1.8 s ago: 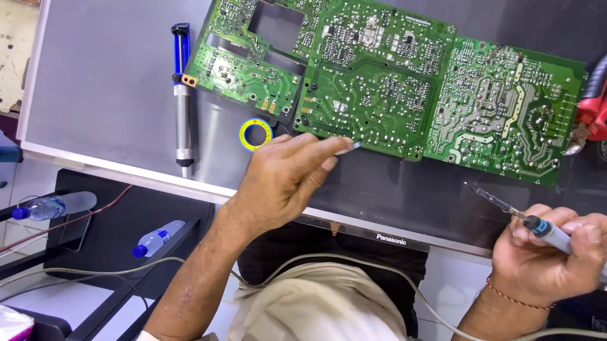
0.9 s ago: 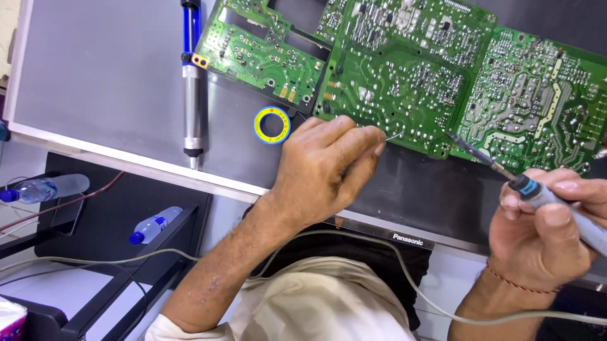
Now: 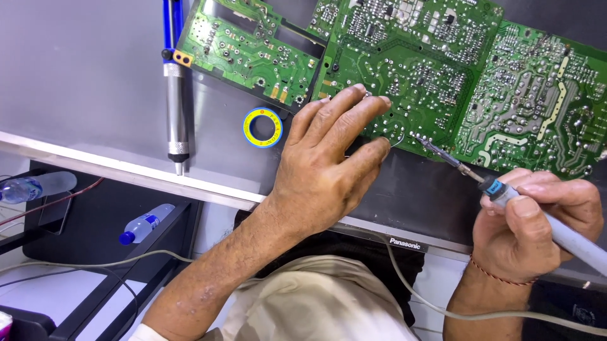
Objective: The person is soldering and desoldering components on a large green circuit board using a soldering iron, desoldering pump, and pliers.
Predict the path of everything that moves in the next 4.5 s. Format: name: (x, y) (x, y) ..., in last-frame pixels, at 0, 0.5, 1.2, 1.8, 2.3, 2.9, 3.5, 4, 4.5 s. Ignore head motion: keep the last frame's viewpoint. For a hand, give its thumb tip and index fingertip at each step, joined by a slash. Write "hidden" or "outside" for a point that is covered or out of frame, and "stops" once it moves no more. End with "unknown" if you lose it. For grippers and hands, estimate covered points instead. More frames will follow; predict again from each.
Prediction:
grey soldering iron: (514, 201) (507, 199) (502, 196) stops
left hand: (381, 144)/(383, 145) (379, 146)/(382, 146) (377, 145)/(381, 144) (376, 142)/(379, 144) (377, 143)/(379, 143) (376, 143)/(378, 144) (375, 141)/(377, 144) (368, 147)/(373, 143) (367, 150)/(370, 145)
right hand: (519, 198)/(531, 195) (507, 193)/(520, 193) (500, 189)/(514, 190) (499, 189)/(516, 190) (498, 188)/(513, 191) (498, 189)/(515, 190) (500, 189)/(517, 192) stops

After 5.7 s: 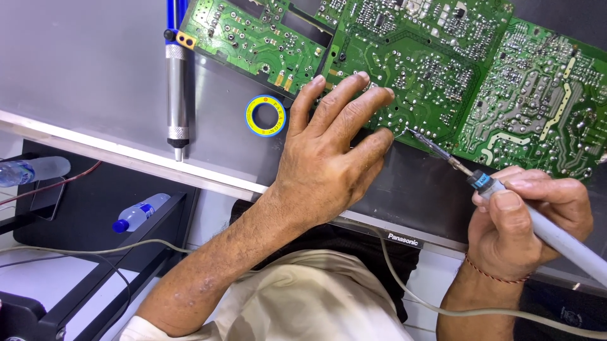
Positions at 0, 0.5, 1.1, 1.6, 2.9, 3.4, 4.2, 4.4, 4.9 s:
grey soldering iron: (503, 195) (502, 195) (503, 195) (502, 194) (502, 195) (502, 196) (518, 200) (537, 213) (560, 243)
solder wire: (398, 135) (397, 135) (396, 134) (389, 132) (387, 133) (386, 134) (389, 135) (386, 136) (367, 141)
left hand: (382, 136)/(381, 139) (383, 136)/(382, 138) (382, 132)/(381, 137) (377, 136)/(376, 136) (378, 135)/(375, 137) (378, 137)/(374, 137) (377, 138)/(377, 138) (369, 144)/(373, 132) (349, 148)/(347, 145)
right hand: (503, 189)/(518, 192) (502, 188)/(517, 190) (502, 189)/(520, 190) (502, 189)/(517, 192) (499, 188)/(518, 191) (504, 192)/(521, 194) (525, 198)/(539, 202) (555, 217)/(559, 213) (585, 254)/(579, 245)

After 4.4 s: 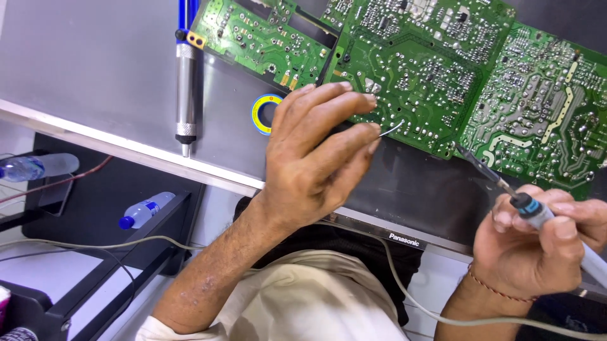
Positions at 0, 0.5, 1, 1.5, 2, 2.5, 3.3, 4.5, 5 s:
grey soldering iron: (539, 214) (562, 244) (568, 234) (511, 215) outside outside (597, 246) outside outside
solder wire: (388, 132) (360, 132) (358, 121) (348, 126) (332, 97) (338, 173) (348, 210) stops
left hand: (372, 140)/(375, 128) (352, 143)/(350, 141) (338, 130)/(334, 132) (323, 130)/(326, 135) (311, 111)/(310, 101) (326, 170)/(308, 170) (254, 187)/(276, 157) (381, 143)/(400, 9) (391, 140)/(388, 27)
right hand: (556, 218)/(560, 214) (587, 255)/(581, 247) (597, 242)/(580, 232) (539, 223)/(526, 214) outside/(585, 249) outside outside outside outside

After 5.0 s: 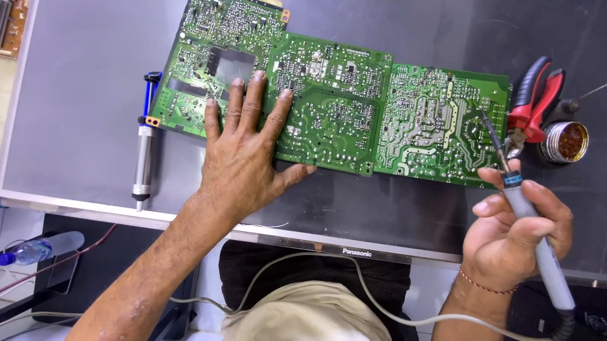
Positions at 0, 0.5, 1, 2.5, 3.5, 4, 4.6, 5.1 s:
grey soldering iron: (522, 204) (518, 222) (496, 202) (515, 246) (497, 256) (424, 204) (417, 190) (451, 190)
dark green square circuit board: (325, 103) (325, 103) (325, 103) (342, 108) (369, 94) (436, 88) (436, 88) (413, 128)
green circuit board with thick silver traces: (442, 125) (442, 125) (442, 125) (475, 151) (444, 153) (365, 123) (252, 97) (288, 111)
left hand: (314, 168)/(286, 89) (317, 168)/(288, 91) (311, 167)/(287, 92) (327, 173)/(300, 98) (348, 191)/(335, 115) (298, 174)/(303, 140) (172, 45)/(194, 52) (247, 37)/(226, 68)
right hand: (542, 225)/(528, 187) (494, 220)/(512, 197) (436, 194)/(469, 191) (476, 231)/(502, 224) (454, 233)/(482, 237) (374, 206)/(390, 205) (372, 192)/(394, 182) (430, 182)/(429, 182)

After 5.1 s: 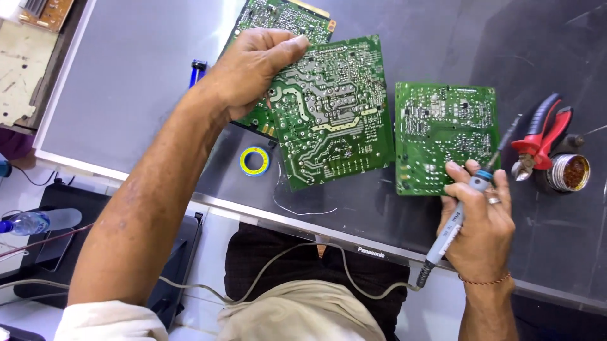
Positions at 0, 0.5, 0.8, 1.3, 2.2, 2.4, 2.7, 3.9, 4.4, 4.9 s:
grey soldering iron: (468, 201) (479, 203) (477, 202) (473, 201) (470, 199) (478, 204) (438, 199) (423, 199) (417, 199) (416, 208)
green circuit board with cutouts: (280, 24) (280, 24) (280, 24) (280, 24) (260, 65) (263, 62) (268, 60) (284, 39) (320, 30) (338, 33)
green circuit board with thick silver traces: (330, 111) (355, 123) (357, 135) (358, 138) (358, 136) (358, 136) (358, 136) (362, 138) (358, 141) (354, 149)
left hand: (307, 40)/(285, 65) (352, 55)/(316, 66) (357, 75)/(336, 84) (357, 80)/(327, 85) (305, 38)/(294, 20) (290, 49)/(267, 23) (304, 46)/(254, 11) (297, 27)/(266, 4) (329, 18)/(297, 6) (338, 28)/(317, 9)
right hand: (448, 192)/(448, 192) (464, 197)/(461, 193) (462, 195)/(460, 190) (457, 193)/(456, 188) (438, 195)/(453, 186) (450, 200)/(461, 188) (386, 200)/(417, 182) (372, 194)/(405, 184) (369, 200)/(399, 190) (365, 208)/(396, 199)

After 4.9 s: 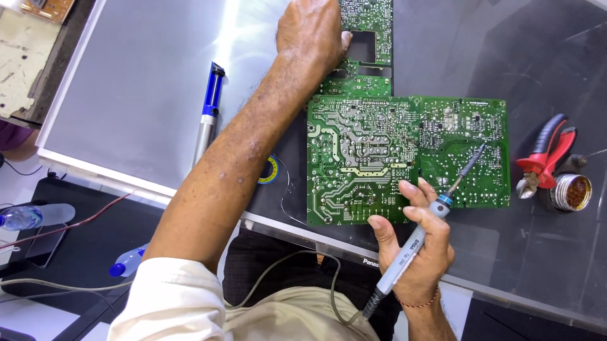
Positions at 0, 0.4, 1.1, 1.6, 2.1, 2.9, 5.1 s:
grey soldering iron: (427, 224) (424, 223) (456, 245) (530, 225) (525, 182) (488, 155) (451, 170)
green circuit board with cutouts: (351, 43) (367, 52) (364, 64) stops
blue and silver desoldering pump: (208, 123) (208, 123) (208, 123) (208, 123) (208, 123) (210, 122) (288, 87)
left hand: (350, 36)/(330, 16) (367, 53)/(337, 37) (314, 58)/(298, 28) (193, 139)/(174, 117) (189, 129)/(174, 111) (211, 134)/(199, 125) (280, 57)/(287, 70)
right hand: (374, 222)/(406, 215) (374, 219)/(406, 211) (413, 235)/(439, 234) (554, 254)/(514, 238) (548, 187)/(541, 182) (516, 147)/(506, 151) (478, 166)/(466, 159)

